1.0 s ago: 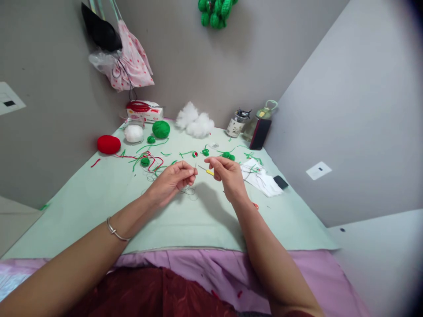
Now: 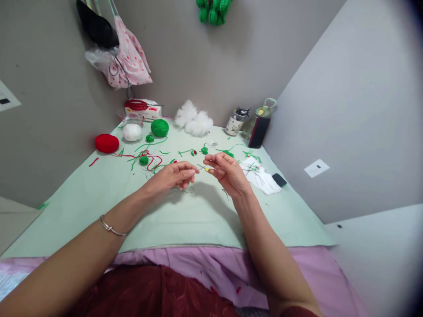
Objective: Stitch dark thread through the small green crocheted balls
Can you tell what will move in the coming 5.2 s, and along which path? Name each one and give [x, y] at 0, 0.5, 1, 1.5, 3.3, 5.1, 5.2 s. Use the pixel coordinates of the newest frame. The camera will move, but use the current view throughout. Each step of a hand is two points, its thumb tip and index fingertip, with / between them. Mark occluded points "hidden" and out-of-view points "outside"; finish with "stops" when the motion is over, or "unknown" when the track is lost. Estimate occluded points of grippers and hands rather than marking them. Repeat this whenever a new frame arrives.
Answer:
long dark thread: [198, 170] [194, 166] [179, 179] [188, 169] [186, 144] [197, 147] [190, 153]
left hand: [198, 171]/[198, 174] [183, 168]/[180, 173] [186, 169]/[183, 174] [185, 164]/[186, 166] [115, 134]/[114, 130] [140, 146]/[136, 146] [148, 148]/[145, 149]
right hand: [215, 156]/[214, 162] [278, 141]/[276, 150] [200, 162]/[198, 152] [212, 154]/[210, 160] [268, 141]/[269, 147] [269, 148]/[270, 152] unknown

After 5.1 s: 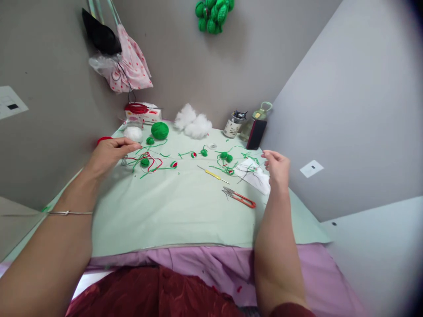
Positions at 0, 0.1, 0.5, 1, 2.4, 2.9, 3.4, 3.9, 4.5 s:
long dark thread: [198, 149] [191, 155] [198, 169] [208, 155] [198, 153] [190, 156] [189, 145] [187, 151] [192, 149]
left hand: [144, 148]/[139, 148] [151, 150]/[148, 151] [196, 164]/[193, 168] [176, 158]/[172, 160] [171, 151]/[170, 152] [142, 140]/[143, 138] [115, 138]/[104, 136] [92, 134]/[80, 132] [81, 129]/[83, 127]

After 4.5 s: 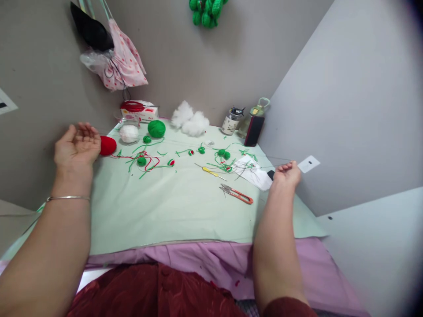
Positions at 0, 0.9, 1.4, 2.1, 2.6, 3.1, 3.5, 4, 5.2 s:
long dark thread: [188, 146] [193, 151] [195, 165] [209, 165] [221, 165] [223, 166] [222, 163] [200, 166] [199, 165]
sewing needle: [223, 192] [223, 192] [223, 192] hidden hidden hidden [223, 181] [197, 162] [194, 164]
left hand: [74, 128]/[76, 126] [86, 133]/[79, 129] [132, 123]/[123, 118] [205, 155]/[199, 148] [208, 163]/[210, 161] unknown
right hand: [294, 156]/[290, 156] [301, 156]/[299, 156] [292, 158]/[297, 146] [204, 162]/[205, 159] [228, 149]/[225, 152] [231, 146]/[229, 151] [227, 147]/[225, 151] [202, 161]/[200, 164] [204, 158]/[204, 162]

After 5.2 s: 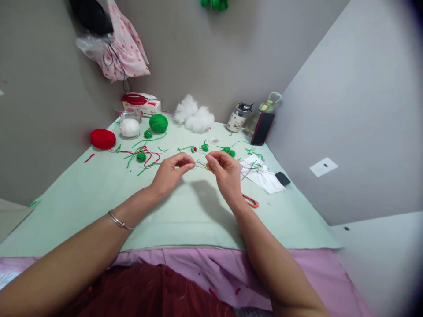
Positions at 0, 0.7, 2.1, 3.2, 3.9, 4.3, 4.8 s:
long dark thread: [202, 164] [198, 166] [204, 166] [203, 167] [202, 167] [202, 166] [213, 161]
left hand: [197, 166]/[195, 166] [194, 160]/[190, 165] [205, 169]/[204, 170] [205, 170]/[205, 171] [204, 171]/[204, 173] [203, 170]/[203, 172] [199, 164]/[198, 170]
right hand: [207, 157]/[207, 161] [197, 164]/[197, 163] [207, 162]/[204, 165] [206, 163]/[205, 167] [205, 164]/[203, 167] [202, 164]/[200, 164] [230, 158]/[230, 165]

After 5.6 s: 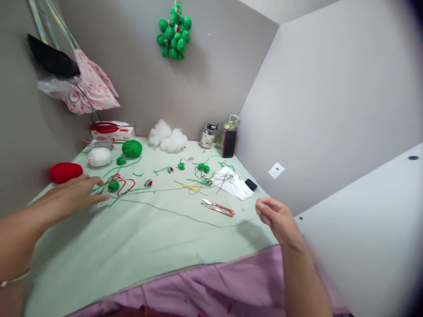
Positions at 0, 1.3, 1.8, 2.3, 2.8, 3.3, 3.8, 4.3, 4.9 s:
long dark thread: [182, 214] [199, 217] [190, 214] [173, 212] [157, 189] [168, 199] [163, 196] [157, 190] [160, 194]
right hand: [256, 202]/[257, 209] [243, 213]/[244, 221] [228, 219]/[229, 227] [181, 187]/[188, 192] [203, 155]/[207, 156] [178, 176]/[185, 183] [181, 175]/[188, 181] [212, 162]/[218, 164] [206, 162]/[209, 165]

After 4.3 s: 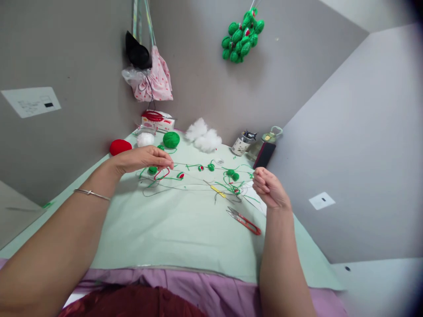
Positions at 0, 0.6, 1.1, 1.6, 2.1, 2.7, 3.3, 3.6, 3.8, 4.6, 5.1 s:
long dark thread: [195, 186] [196, 190] [202, 187] [195, 186] [207, 192] [209, 193] [206, 193] [202, 191] [202, 192] [203, 191] [207, 160]
left hand: [173, 163]/[169, 169] [178, 151]/[176, 157] [194, 173]/[192, 179] [179, 156]/[176, 159] [211, 188]/[211, 191] [206, 182]/[209, 184] [205, 182]/[206, 187] [204, 179]/[204, 183] [205, 179]/[203, 183] [203, 181]/[204, 181] [164, 130]/[159, 131]
right hand: [256, 173]/[259, 176] [246, 171]/[248, 175] [219, 178]/[220, 184] [225, 175]/[225, 180] [210, 177]/[208, 185] [212, 179]/[209, 175] [208, 179]/[207, 174] [206, 179]/[202, 188] [206, 179]/[206, 191] [206, 181]/[207, 191] [237, 179]/[230, 191]

